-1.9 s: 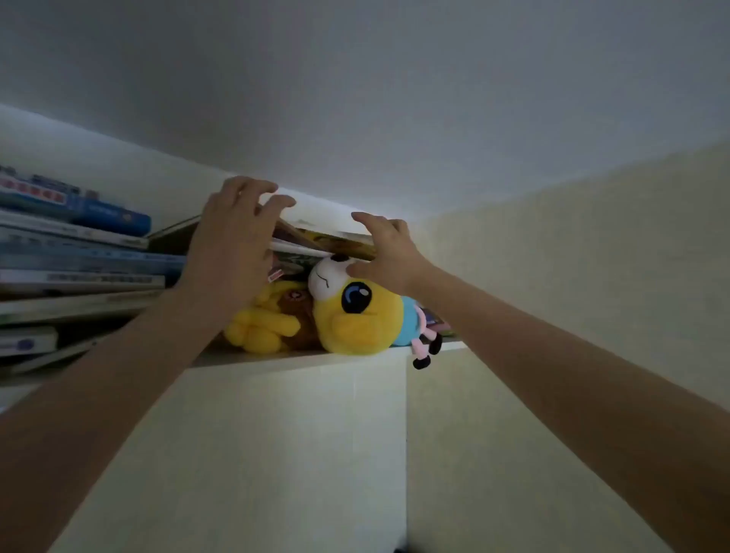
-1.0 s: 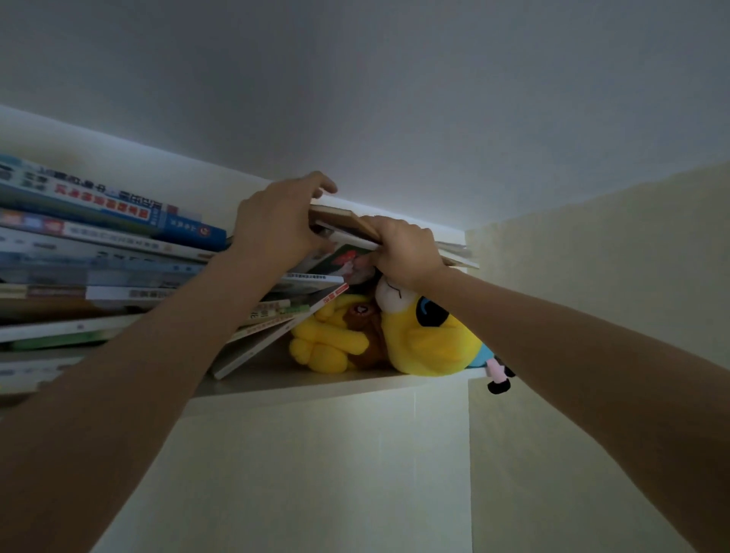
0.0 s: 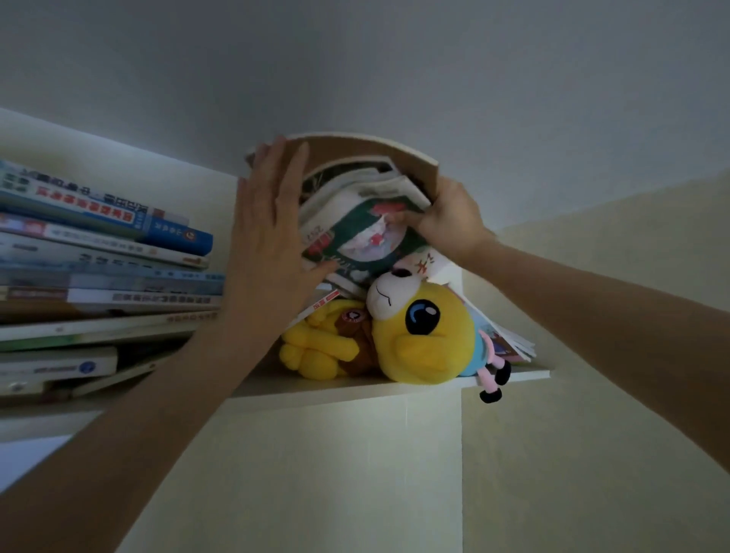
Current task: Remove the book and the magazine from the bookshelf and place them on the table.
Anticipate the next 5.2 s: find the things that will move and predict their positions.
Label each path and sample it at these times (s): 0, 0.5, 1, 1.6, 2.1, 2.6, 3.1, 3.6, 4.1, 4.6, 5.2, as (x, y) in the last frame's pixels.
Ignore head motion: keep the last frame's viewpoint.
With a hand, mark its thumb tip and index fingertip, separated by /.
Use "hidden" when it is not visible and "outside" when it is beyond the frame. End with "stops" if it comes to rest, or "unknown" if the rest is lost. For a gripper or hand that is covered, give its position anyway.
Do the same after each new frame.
stack of magazines with green cover and brown notebook: (356, 211) (439, 186) (698, 146) outside outside outside hidden hidden hidden hidden hidden
cream-and-green book bunched with light blue book: (143, 296) (143, 296) (143, 296) (143, 296) (143, 296) (143, 296) (143, 296) (143, 296) (174, 312) (132, 302) (145, 347)
left hand: (348, 255)/(299, 154) (398, 229)/(274, 166) (543, 206)/(475, 109) outside outside outside (461, 490)/(463, 462) (297, 293)/(295, 229) (157, 286)/(182, 220) (157, 321)/(166, 252) (209, 346)/(219, 274)
right hand: (392, 210)/(392, 180) (478, 195)/(488, 145) outside outside outside outside (477, 499)/(478, 434) (306, 344)/(323, 243) (235, 327)/(229, 276) (242, 300)/(234, 274) (251, 377)/(258, 313)

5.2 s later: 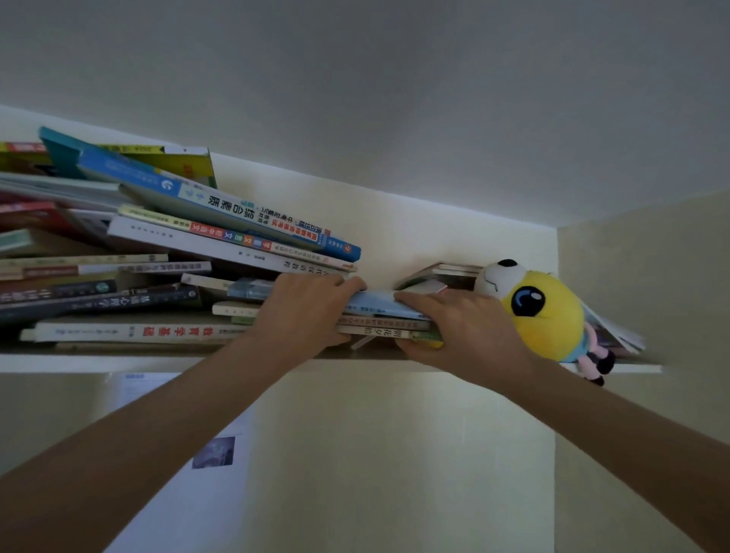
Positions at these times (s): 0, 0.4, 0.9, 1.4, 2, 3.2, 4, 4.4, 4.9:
cream-and-green book bunched with light blue book: (365, 314) (374, 278) (441, 197) outside outside hidden hidden hidden hidden
white-and-teal book bunched with blue textbook: (211, 203) (211, 203) (211, 203) (211, 203) (211, 203) (211, 203) (215, 212) (224, 217) (265, 267)
left hand: (368, 319)/(371, 267) (362, 302)/(342, 263) (395, 251)/(345, 211) outside outside (271, 295)/(281, 259) (309, 196)/(221, 231) (320, 223)/(253, 212) (306, 263)/(247, 250)
right hand: (401, 341)/(401, 296) (440, 370)/(513, 297) (470, 254)/(573, 184) outside/(638, 504) outside (306, 308)/(356, 235) (295, 297)/(314, 238) (301, 280)/(313, 241) (307, 339)/(320, 300)

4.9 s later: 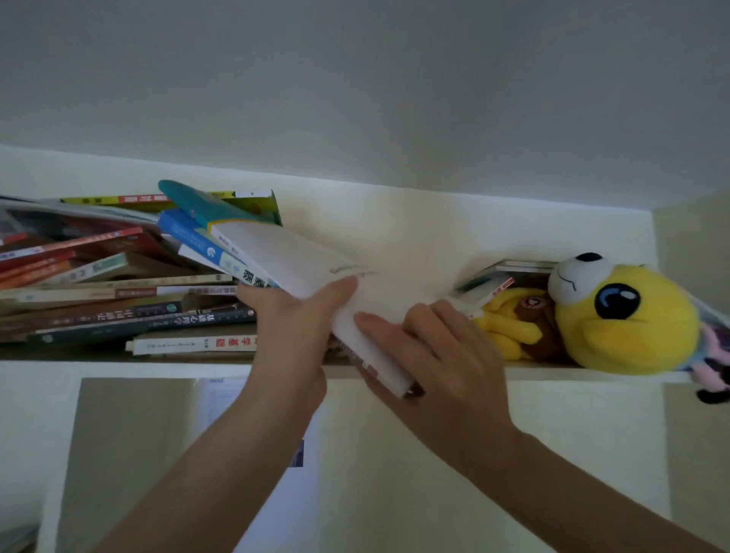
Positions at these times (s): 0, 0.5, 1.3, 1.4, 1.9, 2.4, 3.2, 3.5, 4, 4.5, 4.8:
white-and-teal book bunched with blue textbook: (314, 279) (360, 470) outside outside outside hidden hidden hidden hidden hidden hidden
blue magazine bunched with yellow book: (205, 260) (205, 260) (205, 260) (205, 260) (205, 260) (205, 260) (265, 281) (313, 325) (341, 362) (371, 383) (383, 369)
left hand: (353, 273)/(299, 264) (321, 464)/(276, 333) outside outside outside (274, 426)/(289, 387) (314, 267)/(248, 213) (320, 326)/(268, 280) (296, 365)/(270, 332) (312, 388)/(287, 354) (332, 387)/(304, 357)
right hand: (357, 350)/(368, 310) (415, 446)/(419, 345) outside outside outside (321, 427)/(337, 357) (345, 341)/(336, 285) (327, 412)/(324, 352) (412, 356)/(404, 284) (436, 379)/(426, 309) (450, 369)/(435, 290)

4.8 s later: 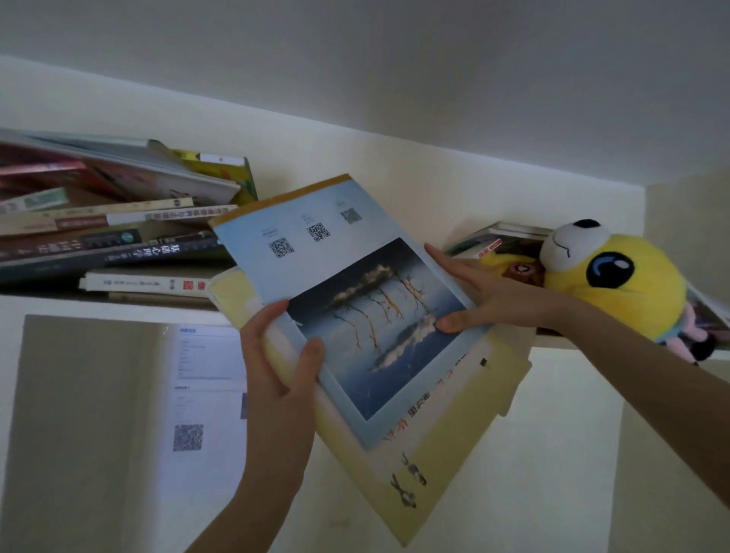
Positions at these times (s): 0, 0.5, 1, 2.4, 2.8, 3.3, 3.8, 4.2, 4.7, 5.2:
blue magazine bunched with yellow book: (365, 319) (409, 319) outside hidden hidden hidden hidden hidden outside outside
off-white book with barcode: (148, 283) (148, 283) (148, 283) (148, 283) (207, 284) (183, 281) (202, 340) (209, 445) outside outside
left hand: (309, 336)/(281, 302) (364, 344)/(328, 309) outside/(419, 523) (289, 365)/(309, 343) (177, 291)/(198, 293) (210, 273)/(243, 294) (187, 324)/(186, 299) (131, 443)/outside outside/(349, 540) outside
right hand: (433, 324)/(424, 244) (482, 328)/(487, 247) outside/(583, 518) (339, 355)/(339, 292) (243, 304)/(248, 264) (239, 291)/(226, 255) (161, 323)/(198, 273) (269, 419)/(289, 316) outside outside

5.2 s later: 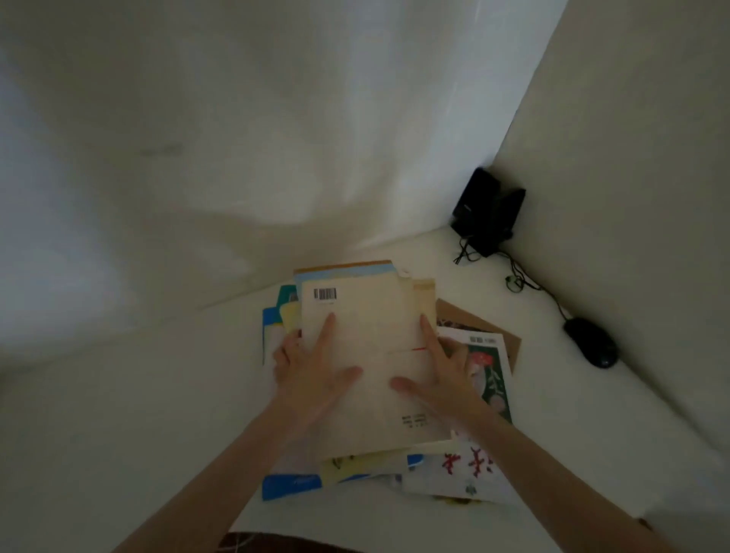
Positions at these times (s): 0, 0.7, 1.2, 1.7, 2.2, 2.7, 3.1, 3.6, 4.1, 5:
off-white book with barcode: (367, 365) (358, 333) stops
white book with red deer: hidden hidden hidden hidden hidden (607, 311) (517, 399) (579, 394) stops
left hand: (360, 363)/(324, 310) (321, 106)/(335, 61) unknown
right hand: (386, 375)/(422, 313) (367, 73)/outside unknown

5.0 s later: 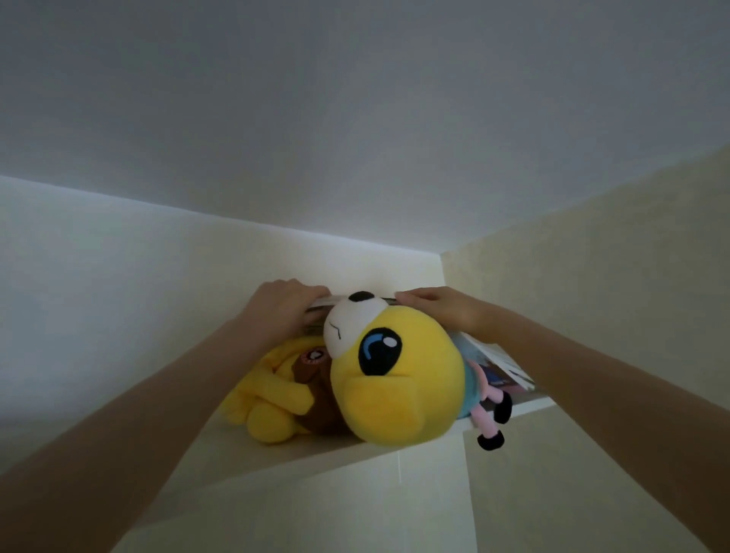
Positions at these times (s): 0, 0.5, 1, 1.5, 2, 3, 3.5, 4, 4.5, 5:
teal illustrated children's book: (325, 306) (367, 269) (437, 265) (432, 277) (479, 227) outside outside outside hidden hidden
bunch of children's books with pink cover: (496, 365) (473, 351) (472, 349) (453, 341) (532, 321) outside outside hidden hidden hidden
left hand: (327, 302)/(330, 291) (355, 244)/(343, 240) (441, 231)/(429, 227) (429, 247)/(416, 237) (471, 194)/(450, 193) outside outside outside outside unknown
right hand: (395, 295)/(392, 297) (436, 337)/(427, 303) (446, 345)/(435, 326) (460, 358)/(450, 332) (543, 334)/(538, 292) outside outside outside outside unknown

